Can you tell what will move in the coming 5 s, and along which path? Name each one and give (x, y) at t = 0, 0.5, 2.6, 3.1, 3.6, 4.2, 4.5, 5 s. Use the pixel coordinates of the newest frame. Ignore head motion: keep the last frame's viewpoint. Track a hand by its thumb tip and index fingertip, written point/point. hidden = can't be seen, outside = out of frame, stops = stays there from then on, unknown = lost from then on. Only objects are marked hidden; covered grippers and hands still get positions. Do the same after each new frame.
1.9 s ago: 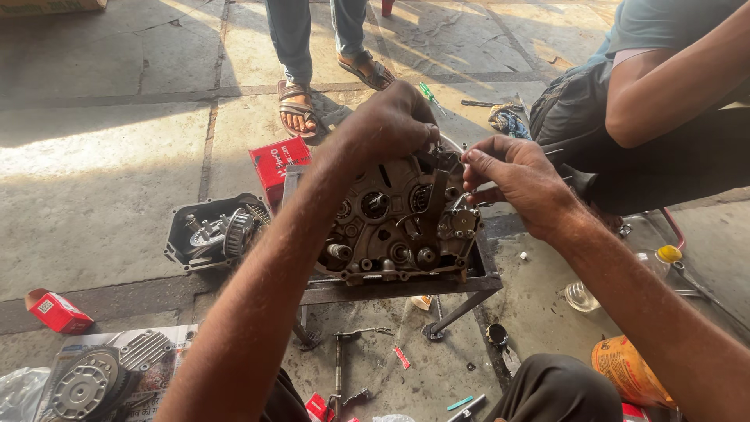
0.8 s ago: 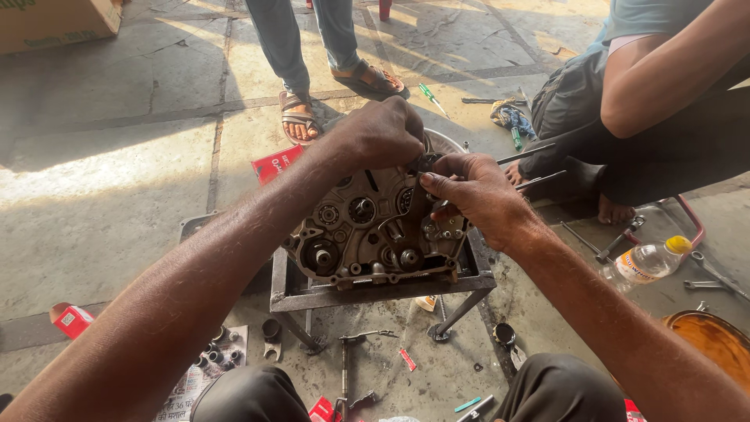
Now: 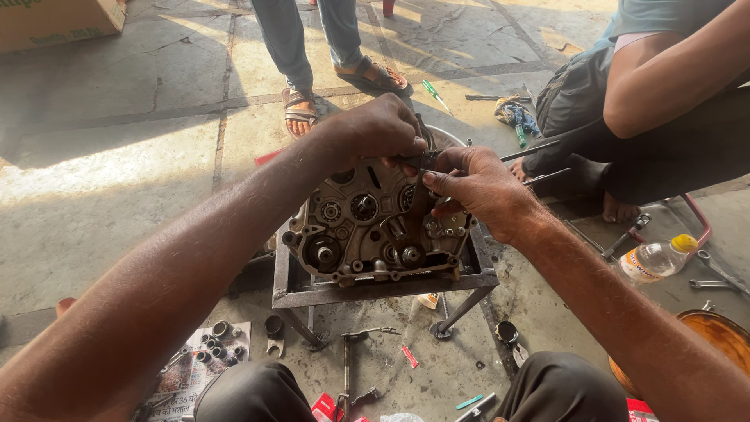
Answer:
dark metal gear shift linkage arm: (420, 205) (418, 208) (401, 218) (401, 218) (403, 205) stops
left hand: (421, 145)/(417, 155) (410, 147)/(405, 163) unknown
right hand: (424, 178)/(422, 182) (423, 179)/(419, 182) (615, 404)/(611, 398) (412, 152)/(406, 141) (385, 150)/(384, 155) (383, 153)/(382, 156) (384, 150)/(384, 154) (388, 151)/(388, 158)

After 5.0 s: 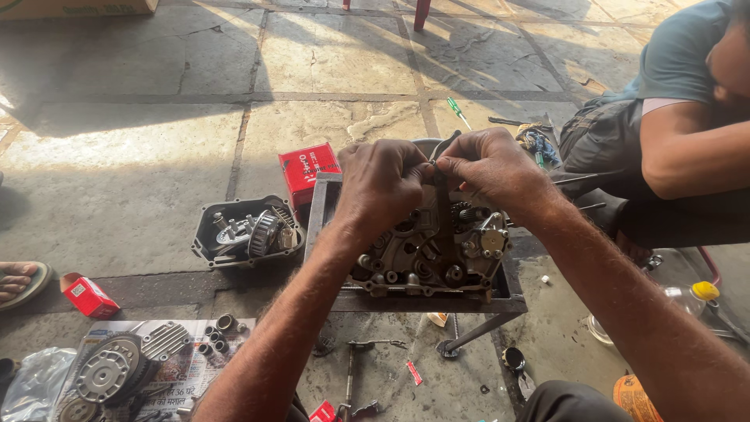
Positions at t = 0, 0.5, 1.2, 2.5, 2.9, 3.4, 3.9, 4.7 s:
left hand: (427, 169)/(425, 174) (426, 167)/(422, 172) (417, 178)/(420, 180) (424, 174)/(431, 160) (431, 164)/(430, 160) (418, 151)/(425, 149) (422, 157)/(427, 157) (419, 166)/(422, 162)
right hand: (442, 164)/(439, 170) (437, 159)/(437, 167) (433, 171)/(439, 165) (438, 158)/(445, 163) (445, 153)/(453, 160) (431, 145)/(427, 135) (433, 151)/(430, 145) (437, 164)/(434, 160)

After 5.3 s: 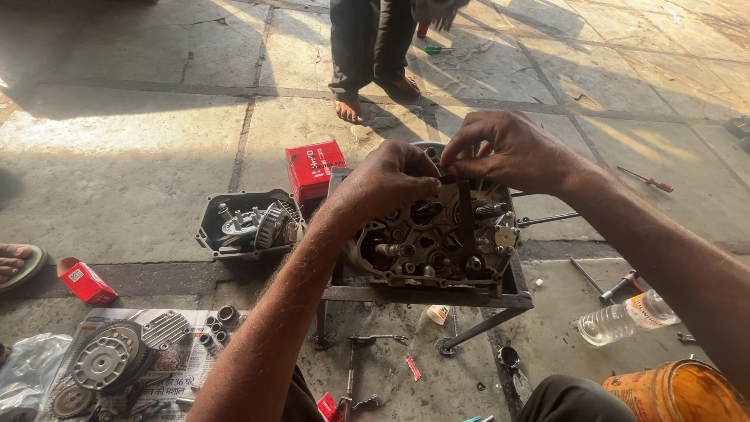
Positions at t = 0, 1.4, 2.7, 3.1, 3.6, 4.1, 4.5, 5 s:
left hand: (435, 187)/(436, 183) (442, 182)/(450, 174) (439, 178)/(445, 174) (438, 178)/(444, 170) (440, 179)/(445, 168) (437, 178)/(445, 180) (462, 169)/(452, 167) (456, 169)/(454, 167)
right hand: (451, 171)/(446, 168) (457, 175)/(449, 169) (450, 167)/(460, 177) (452, 159)/(461, 164) (458, 166)/(462, 171) (449, 164)/(463, 172) (462, 157)/(468, 175) (475, 170)/(468, 165)

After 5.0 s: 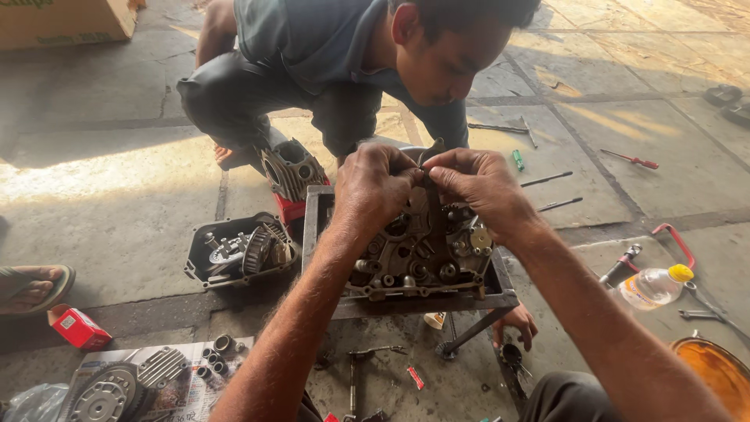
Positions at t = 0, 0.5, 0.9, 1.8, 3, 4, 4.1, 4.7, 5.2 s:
left hand: (414, 174)/(413, 172) (417, 174)/(407, 171) (422, 174)/(411, 175) (409, 163)/(411, 172) (413, 175)/(412, 172) (404, 175)/(412, 176) (404, 175)/(414, 176) (402, 164)/(411, 164) (398, 166)/(405, 164)
right hand: (434, 172)/(428, 168) (428, 171)/(423, 171) (422, 158)/(425, 168) (415, 155)/(425, 174) (423, 172)/(418, 165) (422, 186)/(431, 182) (420, 187)/(429, 185) (419, 164)/(422, 165) (424, 151)/(417, 145)

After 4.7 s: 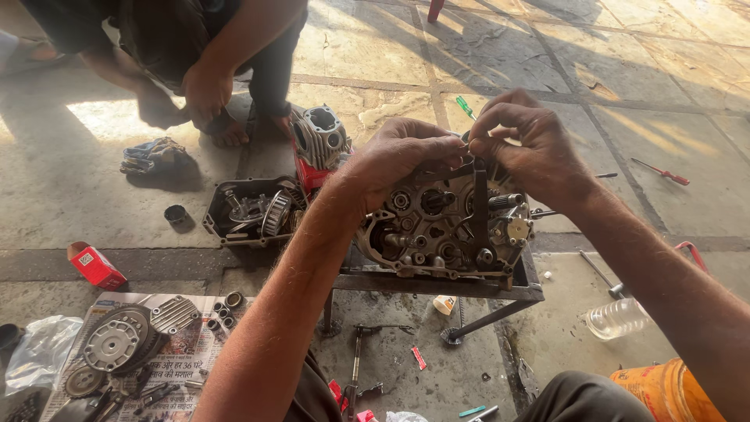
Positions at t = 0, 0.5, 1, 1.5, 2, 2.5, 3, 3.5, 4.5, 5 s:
left hand: (453, 147)/(460, 148) (448, 148)/(454, 147) (447, 152)/(448, 157) (453, 153)/(458, 158) (455, 154)/(462, 154) (459, 155)/(451, 156) (455, 158)/(445, 153) (461, 151)/(454, 148) (459, 151)/(458, 139) (459, 155)/(466, 145)
right hand: (470, 148)/(474, 150) (479, 135)/(472, 129) (475, 146)/(468, 143) (468, 145)/(462, 144) (467, 147)/(460, 147) (469, 141)/(462, 141) (480, 148)/(468, 146) (484, 154)/(471, 152) (480, 154)/(466, 152) (477, 157)/(465, 154)

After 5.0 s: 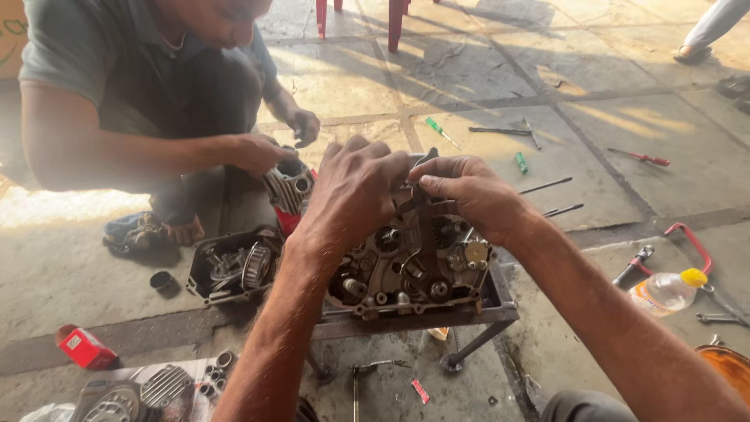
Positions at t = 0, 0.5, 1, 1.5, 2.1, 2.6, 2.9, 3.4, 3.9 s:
left hand: (402, 185)/(406, 175) (404, 186)/(395, 183) (402, 186)/(394, 185) (400, 182)/(398, 180) (402, 181)/(402, 179) (410, 182)/(406, 179) (409, 182)/(407, 177) (411, 191)/(399, 186) (410, 195)/(406, 191)

